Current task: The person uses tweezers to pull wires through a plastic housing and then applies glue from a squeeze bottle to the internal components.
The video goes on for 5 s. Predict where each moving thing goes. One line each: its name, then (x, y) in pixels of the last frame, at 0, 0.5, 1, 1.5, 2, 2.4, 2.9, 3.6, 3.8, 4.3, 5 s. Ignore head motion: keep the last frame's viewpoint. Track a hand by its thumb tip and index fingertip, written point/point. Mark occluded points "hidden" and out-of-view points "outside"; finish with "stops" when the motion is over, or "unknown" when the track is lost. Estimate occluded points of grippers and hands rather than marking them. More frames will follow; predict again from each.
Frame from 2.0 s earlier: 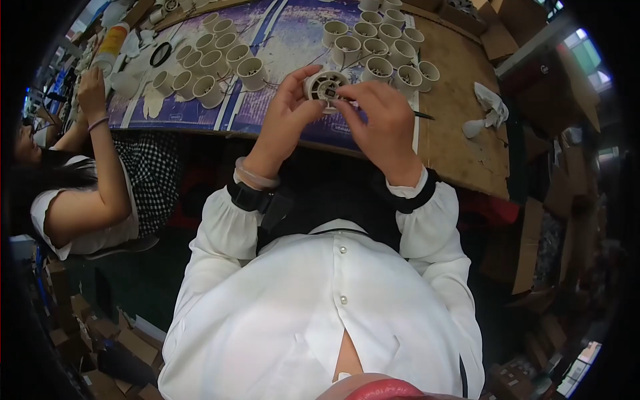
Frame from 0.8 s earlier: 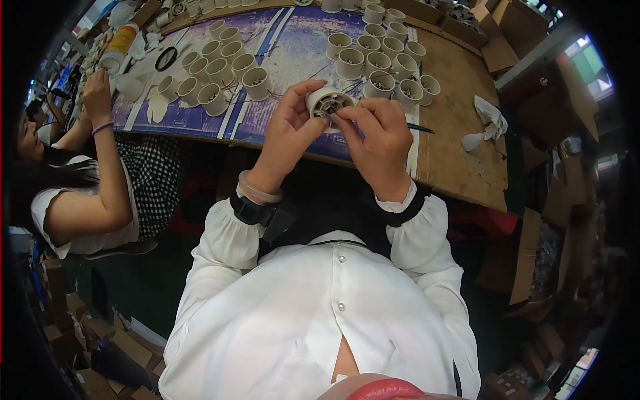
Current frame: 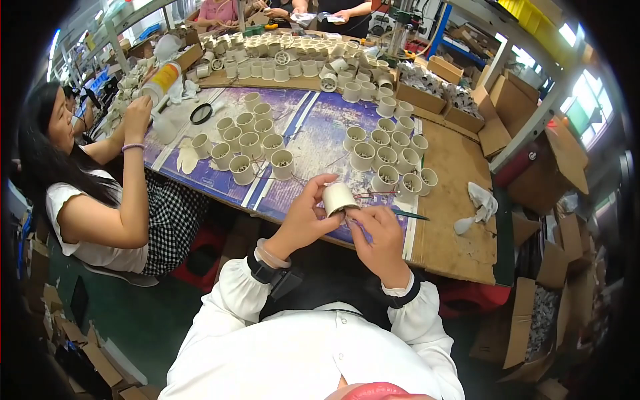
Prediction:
white cylindrical plastic housing with wires: (340, 199) (354, 205) (367, 204) (364, 198) (343, 196) (340, 200) (355, 205) (351, 204) (350, 204) (348, 204) (347, 213)
left hand: (342, 217)/(338, 182) (348, 220)/(361, 198) (352, 219)/(372, 208) (359, 213)/(361, 181) (340, 202)/(344, 176) (335, 199)/(348, 178) (355, 204)/(355, 177) (350, 204)/(346, 180) (349, 205)/(346, 180) (349, 205)/(348, 185) (349, 212)/(347, 195)
right hand: (354, 223)/(353, 212) (380, 205)/(369, 200) (384, 205)/(375, 198) (374, 208)/(380, 193) (352, 212)/(366, 188) (365, 212)/(368, 198) (375, 213)/(375, 206) (373, 211)/(373, 205) (372, 210)/(372, 204) (367, 215)/(368, 210) (364, 223)/(362, 221)

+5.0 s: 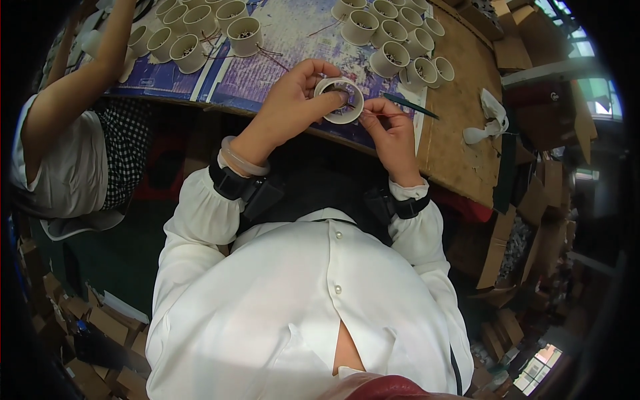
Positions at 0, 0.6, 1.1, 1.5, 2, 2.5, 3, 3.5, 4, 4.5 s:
white cylindrical plastic housing with wires: (338, 100) (334, 95) (331, 91) (337, 90) (338, 85) (340, 85) (342, 87) (344, 88) stops
dark tweezers: (410, 105) (410, 105) (409, 104) (410, 106) (456, 118) (415, 86) (382, 82) (382, 77) stops
left hand: (341, 99)/(339, 76) (337, 95)/(340, 77) (336, 85)/(330, 69) (339, 85)/(331, 67) stops
right hand: (359, 113)/(357, 110) (357, 109)/(356, 107) (419, 119)/(416, 103) (425, 125)/(421, 110) (442, 120)/(440, 114) (405, 85)/(406, 74) (373, 85)/(372, 77) (372, 86)/(383, 73) stops

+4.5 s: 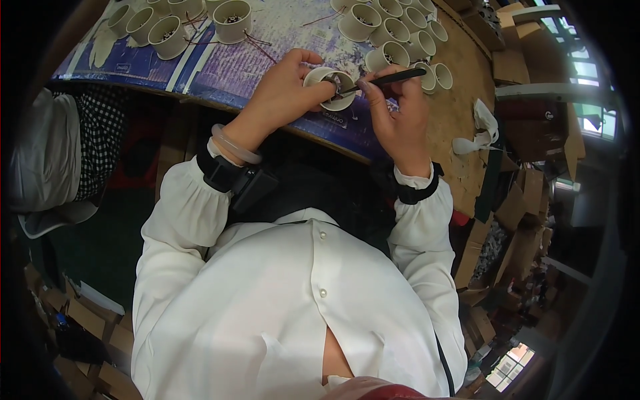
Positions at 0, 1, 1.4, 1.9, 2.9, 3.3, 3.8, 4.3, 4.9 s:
dark tweezers: (386, 79) (380, 93) (462, 111) (414, 131) stops
left hand: (332, 88)/(318, 64) (328, 88)/(319, 63) (328, 83)/(317, 60) (331, 84)/(320, 64) (331, 87)/(326, 69) (335, 92)/(324, 68) (336, 94)/(323, 68) (331, 88)/(326, 70) (329, 90)/(328, 73)
right hand: (367, 86)/(378, 74) (358, 93)/(368, 85) (432, 107)/(443, 99) (359, 126)/(371, 103) (365, 116)/(365, 113) (362, 112)/(365, 105) (355, 111)/(360, 109) (354, 109)/(360, 97) (365, 114)/(360, 108)

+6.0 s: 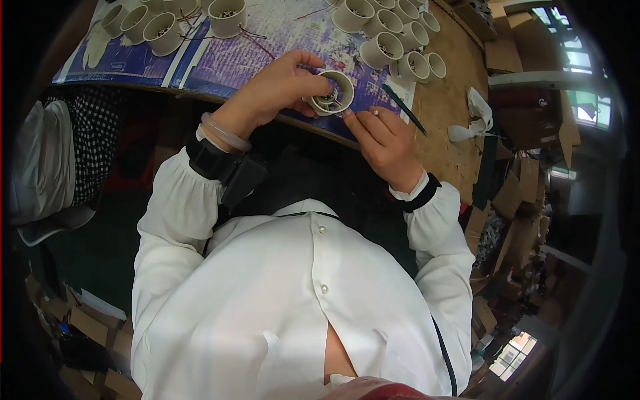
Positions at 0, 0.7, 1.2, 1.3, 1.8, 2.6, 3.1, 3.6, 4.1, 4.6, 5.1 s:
dark tweezers: (404, 108) (404, 108) (406, 105) (402, 104) (444, 104) (391, 96) (411, 83) (381, 76) (383, 79) stops
left hand: (333, 86)/(325, 67) (349, 88)/(329, 73) (338, 88)/(319, 70) (337, 85)/(319, 68) (332, 78)/(315, 62) (345, 103)/(330, 55) (337, 104)/(336, 64) stops
right hand: (364, 130)/(349, 115) (365, 133)/(355, 117) (403, 116)/(403, 101) (405, 117)/(405, 102) (420, 102)/(425, 93) (368, 99)/(370, 90) (385, 92)/(387, 82) (359, 89)/(360, 80) (357, 89)/(364, 82) stops

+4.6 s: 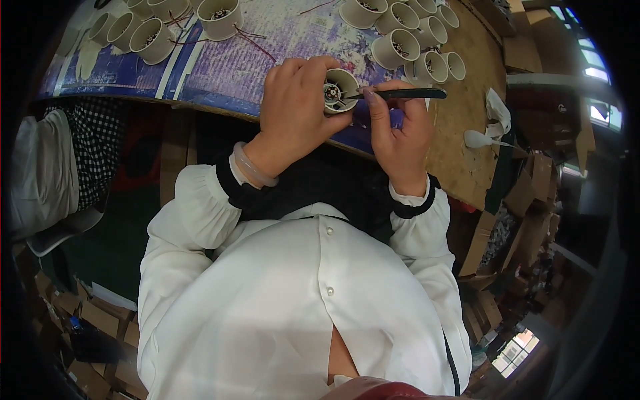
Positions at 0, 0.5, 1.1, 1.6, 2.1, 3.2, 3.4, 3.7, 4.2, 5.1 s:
dark tweezers: (397, 94) (397, 95) (388, 92) (391, 97) (393, 91) (391, 92) (388, 88) (379, 90) (389, 89) hidden
right hand: (370, 95)/(378, 85) (368, 95)/(376, 86) (360, 96)/(368, 89) (364, 97)/(371, 89) (365, 93)/(371, 84) (362, 91)/(368, 83) (360, 89)/(366, 82) (352, 90)/(357, 81) (363, 92)/(368, 82) unknown

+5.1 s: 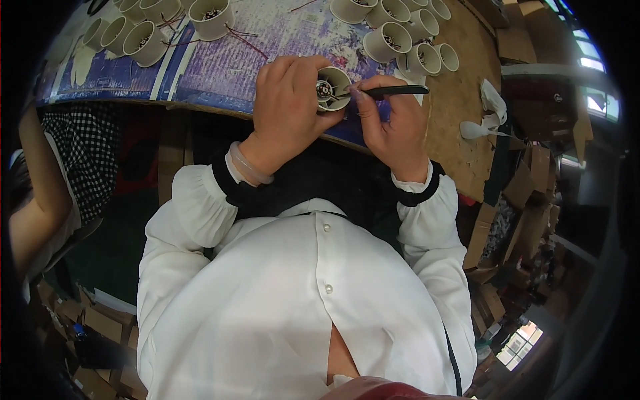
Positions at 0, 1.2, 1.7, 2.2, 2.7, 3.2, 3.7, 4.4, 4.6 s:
white cylindrical plastic housing with wires: (330, 90) (332, 88) (331, 88) (322, 81) (308, 74) (299, 68) (280, 54) (284, 60) (284, 60)
dark tweezers: hidden (386, 94) (384, 92) (466, 79) (349, 95) (370, 71) (386, 54) (409, 149) (412, 157)
white cylindrical plastic housing with wires: (388, 42) (388, 42) (388, 42) (388, 42) (388, 42) (388, 42) (382, 50) (371, 119) (352, 109)
left hand: (334, 107)/(329, 65) (335, 104)/(329, 62) (339, 99)/(327, 62) (340, 95)/(322, 57) (331, 91)/(304, 49) (325, 81)/(296, 43) (307, 70)/(269, 28) (368, 142)/(372, 87) (353, 126)/(363, 78)

